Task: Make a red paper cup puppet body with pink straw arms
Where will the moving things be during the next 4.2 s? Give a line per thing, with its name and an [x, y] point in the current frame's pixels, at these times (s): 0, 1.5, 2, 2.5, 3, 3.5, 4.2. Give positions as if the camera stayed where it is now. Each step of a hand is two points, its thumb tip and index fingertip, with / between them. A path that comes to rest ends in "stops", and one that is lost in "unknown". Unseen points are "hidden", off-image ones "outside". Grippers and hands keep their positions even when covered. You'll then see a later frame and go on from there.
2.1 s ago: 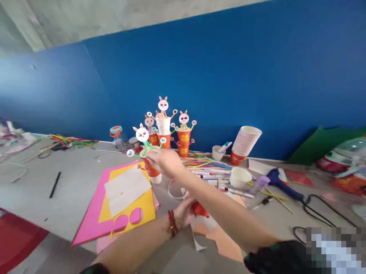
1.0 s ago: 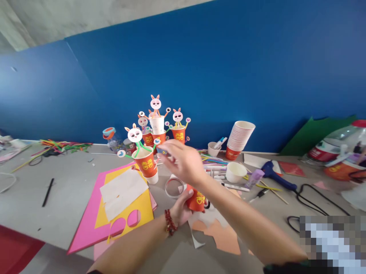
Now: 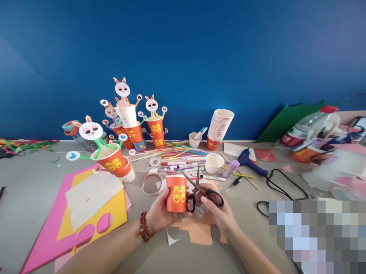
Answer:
red paper cup with gold print: [176, 193] [174, 199] [170, 184] [169, 182] [169, 183] [169, 184] [171, 185]
black-handled scissors: [197, 189] [207, 192] [209, 193] [202, 202] [202, 209] [203, 216] [205, 211]
left hand: [169, 185]/[188, 190] [168, 200]/[187, 198] [164, 177]/[180, 184] [164, 177]/[180, 183] [163, 176]/[179, 181] [163, 178]/[179, 181] [170, 185]/[180, 184]
right hand: [203, 197]/[200, 188] [207, 195]/[203, 187] [211, 195]/[206, 194] [200, 204]/[194, 196] [196, 207]/[191, 206] [193, 213]/[187, 210] [195, 206]/[190, 202]

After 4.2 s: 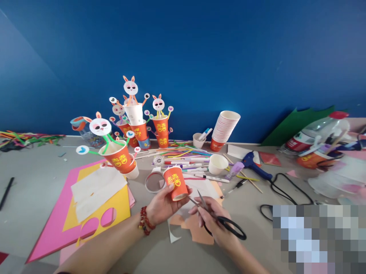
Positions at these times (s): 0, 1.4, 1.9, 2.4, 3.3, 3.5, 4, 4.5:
red paper cup with gold print: [175, 183] [175, 184] [174, 183] [176, 175] [170, 156] stops
black-handled scissors: [209, 211] [204, 212] [205, 218] [209, 210] [196, 178] [196, 177] [195, 177] [194, 175]
left hand: [175, 183]/[184, 183] [175, 184]/[187, 183] [178, 184]/[185, 183] [180, 177]/[187, 177] [176, 151]/[187, 159] [175, 151]/[185, 159] [175, 152]/[180, 158] [177, 152]/[180, 157]
right hand: [199, 205]/[194, 201] [196, 204]/[187, 211] [195, 209]/[188, 210] [198, 202]/[191, 205] [188, 172]/[187, 179] [186, 170]/[185, 178] [189, 168]/[184, 174] [188, 168]/[183, 170]

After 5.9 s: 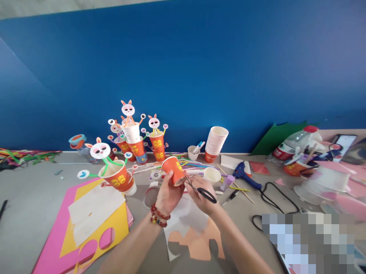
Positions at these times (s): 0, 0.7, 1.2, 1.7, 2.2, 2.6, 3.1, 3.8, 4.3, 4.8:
red paper cup with gold print: [174, 170] [174, 173] [174, 174] [172, 176] [171, 173] [173, 175] [172, 176] [172, 178] [171, 175] [172, 175]
black-handled scissors: [196, 190] [194, 190] [193, 192] [195, 191] [194, 188] [193, 198] [192, 199] [191, 200] [193, 194] [194, 190]
right hand: [187, 184]/[188, 191] [186, 186]/[184, 190] [185, 186]/[186, 193] [188, 184]/[184, 194] [187, 181]/[185, 193] [184, 188]/[183, 195] [183, 190]/[184, 196] [183, 191]/[184, 195] [184, 187]/[180, 195] [187, 183]/[181, 192]

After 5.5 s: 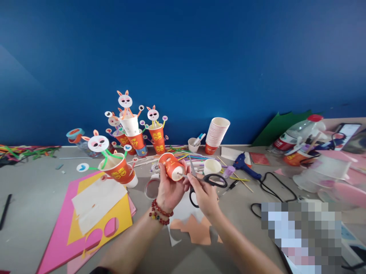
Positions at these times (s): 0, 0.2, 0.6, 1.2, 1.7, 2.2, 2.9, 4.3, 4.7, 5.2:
red paper cup with gold print: [172, 167] [171, 166] [172, 168] [172, 167] [172, 167] [171, 167] [171, 166] [172, 193] [175, 195] [177, 195]
black-handled scissors: [197, 180] [197, 179] [196, 181] [193, 187] [197, 186] [196, 180] [216, 186] [209, 197] stops
left hand: [162, 161]/[181, 160] [163, 161]/[183, 162] [167, 162]/[183, 163] [167, 161]/[182, 163] [167, 161]/[183, 162] [165, 162]/[182, 164] [160, 161]/[175, 159] [169, 188]/[180, 188] [171, 189]/[180, 189] [175, 195]/[177, 182]
right hand: [189, 175]/[184, 187] [188, 173]/[183, 186] [189, 174]/[182, 182] [185, 180]/[183, 188] [187, 178]/[183, 184] [188, 172]/[187, 190] [205, 179]/[200, 188] [202, 190]/[195, 184] stops

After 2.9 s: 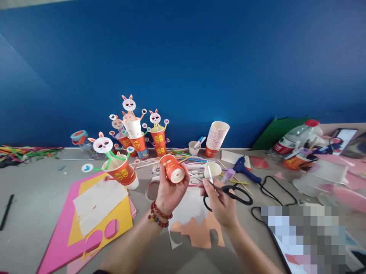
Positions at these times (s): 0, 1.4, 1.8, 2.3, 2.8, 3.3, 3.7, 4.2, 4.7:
red paper cup with gold print: [172, 168] [173, 195] [176, 197] [178, 197] [176, 197] [180, 197] [180, 200] [176, 200] [177, 199]
black-handled scissors: [216, 188] [209, 200] [208, 200] [209, 200] [209, 201] [208, 200] [208, 201] stops
left hand: [162, 163]/[176, 161] [169, 189]/[180, 190] [171, 191]/[180, 191] [176, 197]/[177, 184] [169, 189]/[180, 190] [185, 211]/[172, 183] [178, 197]/[179, 187] [169, 187]/[182, 191] [171, 190]/[180, 188]
right hand: [205, 180]/[200, 189] [203, 192]/[195, 186] [202, 192]/[195, 186] [203, 193]/[196, 186] [202, 195]/[195, 189] [202, 192]/[195, 187] [201, 194]/[193, 188] stops

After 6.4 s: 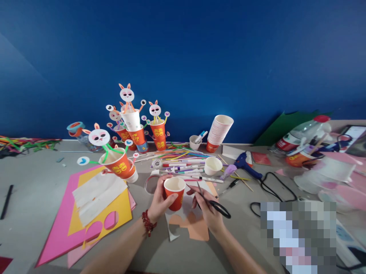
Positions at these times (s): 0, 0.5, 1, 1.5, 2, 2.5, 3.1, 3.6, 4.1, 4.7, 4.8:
red paper cup with gold print: [175, 193] [178, 196] [179, 195] [183, 189] [184, 188] [184, 187] [184, 187] [181, 186] [176, 180] stops
black-handled scissors: [206, 200] [206, 207] [205, 207] [204, 207] [205, 207] [206, 208] [207, 208] [206, 213] [205, 201] stops
left hand: [177, 193]/[171, 178] [179, 191]/[177, 187] [178, 191]/[180, 188] [179, 189]/[181, 190] [180, 191]/[183, 191] [180, 193]/[183, 193] [180, 193]/[183, 193] [180, 194]/[183, 195] [178, 193]/[185, 193] stops
right hand: [196, 193]/[189, 187] [193, 199]/[188, 195] [191, 197]/[186, 196] [190, 197]/[186, 195] [191, 197]/[186, 197] [192, 198]/[187, 199] [192, 198]/[187, 200] [192, 202]/[185, 198] [196, 192]/[190, 199] stops

